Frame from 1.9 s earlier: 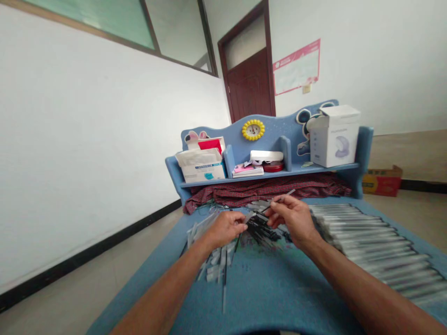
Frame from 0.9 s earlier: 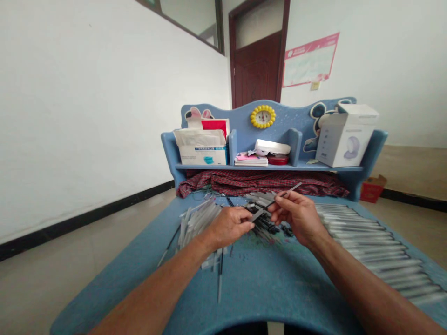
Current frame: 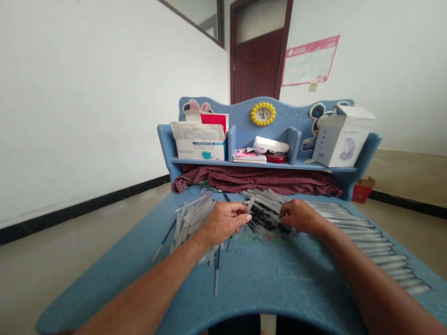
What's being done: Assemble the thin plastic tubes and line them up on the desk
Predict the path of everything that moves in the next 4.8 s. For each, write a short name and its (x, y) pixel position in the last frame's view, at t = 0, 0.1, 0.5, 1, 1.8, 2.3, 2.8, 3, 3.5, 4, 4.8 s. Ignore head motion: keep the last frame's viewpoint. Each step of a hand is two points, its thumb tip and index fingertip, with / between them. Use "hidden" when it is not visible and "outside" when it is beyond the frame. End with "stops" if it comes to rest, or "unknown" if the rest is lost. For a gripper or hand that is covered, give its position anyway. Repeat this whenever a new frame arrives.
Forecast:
translucent pen barrel: (249, 207) (251, 208) (257, 215) (255, 216) (256, 221) (259, 222) (260, 226) (261, 230) (258, 228) stops
small black pen tip: hidden (276, 211) (265, 205) (263, 202) (264, 206) (266, 211) hidden hidden hidden hidden hidden
left hand: (252, 218)/(251, 220) (252, 220)/(252, 223) (255, 228)/(255, 232) (259, 228)/(258, 232) (260, 234)/(258, 236) (259, 235)/(257, 238) (256, 240)/(256, 242) (257, 246)/(255, 247) (255, 241)/(252, 242) (252, 238)/(251, 240) (252, 238)/(251, 240)
right hand: (284, 220)/(281, 224) (275, 213)/(275, 216) (265, 206)/(263, 204) (265, 206)/(263, 205) (265, 210)/(263, 207) (267, 216)/(265, 212) (267, 222)/(270, 222) (268, 225)/(271, 227) (262, 222)/(273, 232) stops

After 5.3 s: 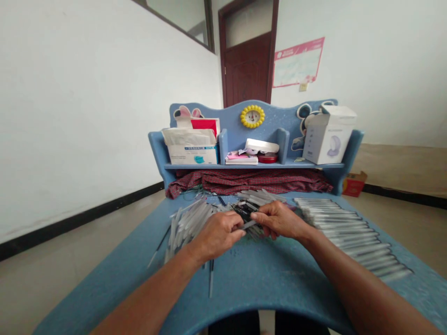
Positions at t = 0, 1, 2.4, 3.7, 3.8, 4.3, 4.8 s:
translucent pen barrel: (248, 225) (253, 219) (254, 218) (250, 226) (250, 227) (245, 229) (244, 229)
small black pen tip: hidden (272, 197) (271, 197) (260, 208) (259, 206) (248, 208) (247, 209)
left hand: (243, 233)/(240, 234) (227, 217)/(225, 221) (226, 223)/(226, 221) (246, 250)/(252, 240) (245, 250)/(252, 240) (245, 249)/(247, 245) (244, 250)/(248, 247)
right hand: (248, 217)/(264, 230) (259, 200)/(263, 206) (257, 202)/(261, 208) (248, 215)/(253, 221) (247, 215)/(251, 221) (241, 219)/(246, 227) (240, 221)/(245, 229)

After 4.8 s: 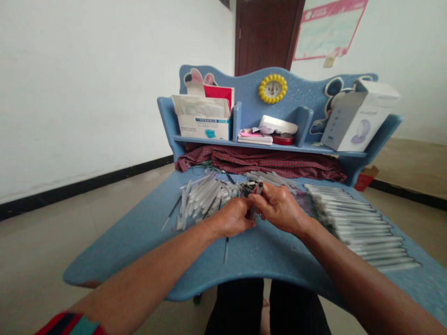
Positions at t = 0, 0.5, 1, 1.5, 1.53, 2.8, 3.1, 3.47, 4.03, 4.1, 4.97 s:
translucent pen barrel: (255, 206) (261, 195) (272, 190) (358, 225) (359, 227) hidden hidden hidden hidden hidden hidden
small black pen tip: (261, 186) (278, 172) (288, 175) hidden hidden hidden hidden hidden hidden hidden hidden
left hand: (252, 225)/(256, 222) (255, 214)/(256, 212) (262, 216)/(265, 205) (262, 213)/(260, 206) (261, 212)/(260, 206) (241, 203)/(242, 202) (241, 205)/(242, 203) (242, 208)/(243, 206) (241, 211)/(241, 213) (241, 211)/(241, 213) (251, 212)/(251, 216)
right hand: (253, 197)/(257, 205) (264, 176)/(265, 185) (272, 202)/(264, 200) (378, 224)/(368, 221) (379, 226)/(368, 223) (264, 176)/(272, 174) (260, 181)/(265, 179) (256, 186)/(260, 185) (265, 187)/(267, 184) (266, 187)/(267, 184) (277, 190)/(273, 188)

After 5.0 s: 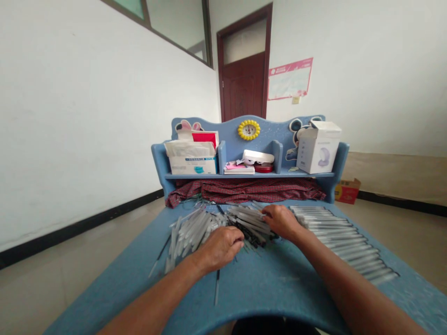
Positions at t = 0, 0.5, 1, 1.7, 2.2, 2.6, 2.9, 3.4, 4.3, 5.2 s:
left hand: (242, 244)/(243, 247) (248, 242)/(249, 245) (252, 239)/(253, 242) (250, 233)/(252, 235) (269, 303)/(264, 296) (257, 242)/(256, 241) (252, 224)/(251, 224) (251, 218)/(252, 217) (239, 219)/(244, 216) (218, 267)/(220, 278)
right hand: (265, 217)/(262, 215) (265, 230)/(265, 231) (262, 222)/(265, 225) (258, 213)/(256, 207) (264, 207)/(261, 207) (262, 216)/(259, 209) (262, 217)/(257, 212) (262, 217)/(257, 216) (261, 219)/(256, 215) (261, 221)/(258, 218)

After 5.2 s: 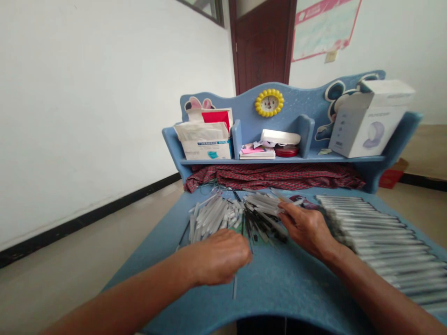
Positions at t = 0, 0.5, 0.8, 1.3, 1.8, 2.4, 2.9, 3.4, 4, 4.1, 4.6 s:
thin black ink refill: (235, 282) (241, 239) (244, 226) (255, 195) (258, 195) (261, 202) (267, 199) (268, 205) hidden hidden hidden
translucent pen barrel: (282, 198) (283, 197) (284, 197) (283, 198) (284, 198) (284, 201) (284, 198) (279, 205) (273, 212) stops
left hand: (235, 261)/(236, 272) (245, 277)/(239, 281) (251, 269)/(245, 271) (252, 192)/(250, 194) (251, 191)/(248, 191) (265, 205)/(263, 204) (260, 196)/(257, 207) (265, 203)/(257, 210) (271, 208)/(263, 213) (272, 209)/(263, 214) (272, 213)/(264, 214)
right hand: (282, 214)/(277, 209) (282, 213)/(277, 208) (282, 211)/(277, 207) (283, 210)/(278, 206) (283, 209)/(279, 206) (281, 210)/(278, 209) (282, 208)/(278, 206) (278, 212)/(275, 211) (274, 216)/(275, 221) stops

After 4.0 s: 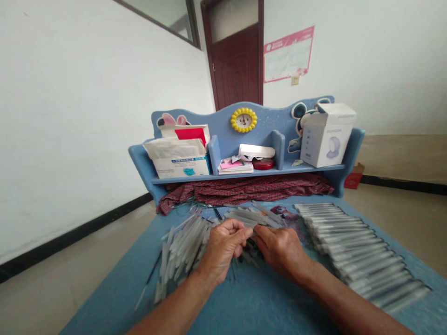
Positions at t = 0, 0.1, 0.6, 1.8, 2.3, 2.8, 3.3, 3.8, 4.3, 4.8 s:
right hand: (257, 236)/(259, 240) (256, 236)/(259, 241) (258, 235)/(260, 241) (260, 233)/(261, 237) (260, 232)/(262, 236) (261, 233)/(263, 238) (265, 235)/(262, 236) stops

